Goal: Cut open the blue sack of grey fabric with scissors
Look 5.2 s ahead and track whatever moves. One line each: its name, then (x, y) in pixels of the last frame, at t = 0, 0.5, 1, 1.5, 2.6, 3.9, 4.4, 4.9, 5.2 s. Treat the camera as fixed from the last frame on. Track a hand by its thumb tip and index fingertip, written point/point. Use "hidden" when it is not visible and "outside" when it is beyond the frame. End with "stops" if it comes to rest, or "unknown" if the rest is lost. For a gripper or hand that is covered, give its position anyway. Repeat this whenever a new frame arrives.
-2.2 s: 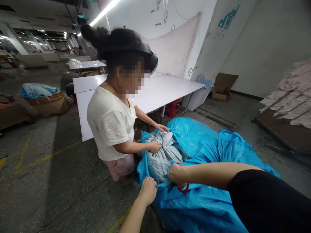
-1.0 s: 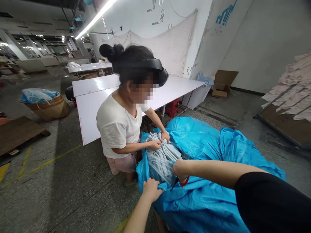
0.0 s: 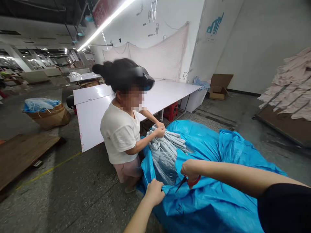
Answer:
red-handled scissors: (188, 181) (198, 169) (194, 182) (193, 194) (186, 198) outside outside outside outside
large blue sack: (209, 184) (217, 187) (216, 188) (218, 179) (214, 179) (208, 194) (215, 197) (223, 200) (228, 203)
left hand: (161, 190)/(164, 191) (170, 180)/(171, 183) (168, 190)/(171, 192) (165, 198)/(168, 200) (159, 203)/(160, 204) (156, 221)/(160, 218) unknown
right hand: (192, 190)/(188, 180) (202, 177)/(197, 167) (200, 184)/(194, 177) (198, 196)/(190, 190) (188, 201)/(185, 196) outside unknown

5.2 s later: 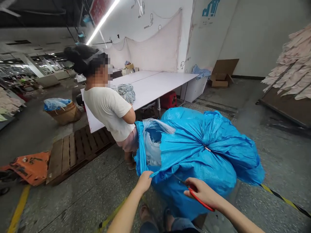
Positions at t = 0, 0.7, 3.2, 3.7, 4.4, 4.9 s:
red-handled scissors: (193, 192) hidden (169, 161) (169, 161) (186, 177) (185, 190)
large blue sack: (197, 162) (195, 162) (189, 154) (191, 152) (198, 163) (200, 172)
left hand: (150, 177)/(154, 174) (151, 180)/(154, 179) (150, 182)/(153, 178) (148, 183)/(151, 180) (148, 203)/(153, 198) (145, 206)/(150, 202)

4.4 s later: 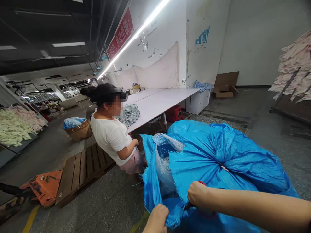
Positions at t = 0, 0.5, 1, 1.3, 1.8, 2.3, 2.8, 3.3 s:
red-handled scissors: (200, 194) (201, 209) (217, 212) (211, 214) (187, 178) (193, 178) (209, 184) (253, 195)
large blue sack: (211, 178) (214, 187) (202, 183) (204, 189) (207, 188) (206, 178) (204, 185) (202, 182)
left hand: (161, 225)/(166, 220) (158, 228)/(163, 223) outside/(169, 226) outside/(174, 225) outside/(173, 225) (178, 192)/(178, 181) (174, 201)/(174, 205) (167, 196)/(167, 203)
right hand: (199, 203)/(193, 203) (202, 209)/(196, 203) (206, 206)/(211, 211) (199, 204)/(202, 209) (180, 175)/(185, 174) (189, 179)/(192, 176) (207, 182)/(211, 186) (247, 192)/(253, 197)

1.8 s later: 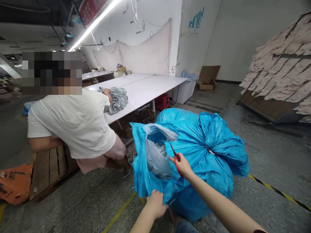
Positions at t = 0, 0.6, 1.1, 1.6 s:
red-handled scissors: (176, 159) (179, 159) (193, 162) (224, 166)
large blue sack: (192, 165) (190, 158) (189, 163) (189, 161)
left hand: (165, 208)/(163, 197) (168, 172)/(166, 163) (164, 179)/(163, 182) (159, 176)/(159, 181)
right hand: (171, 157)/(174, 156) (177, 160)/(179, 157) (191, 161)/(194, 163) (221, 164)/(224, 168)

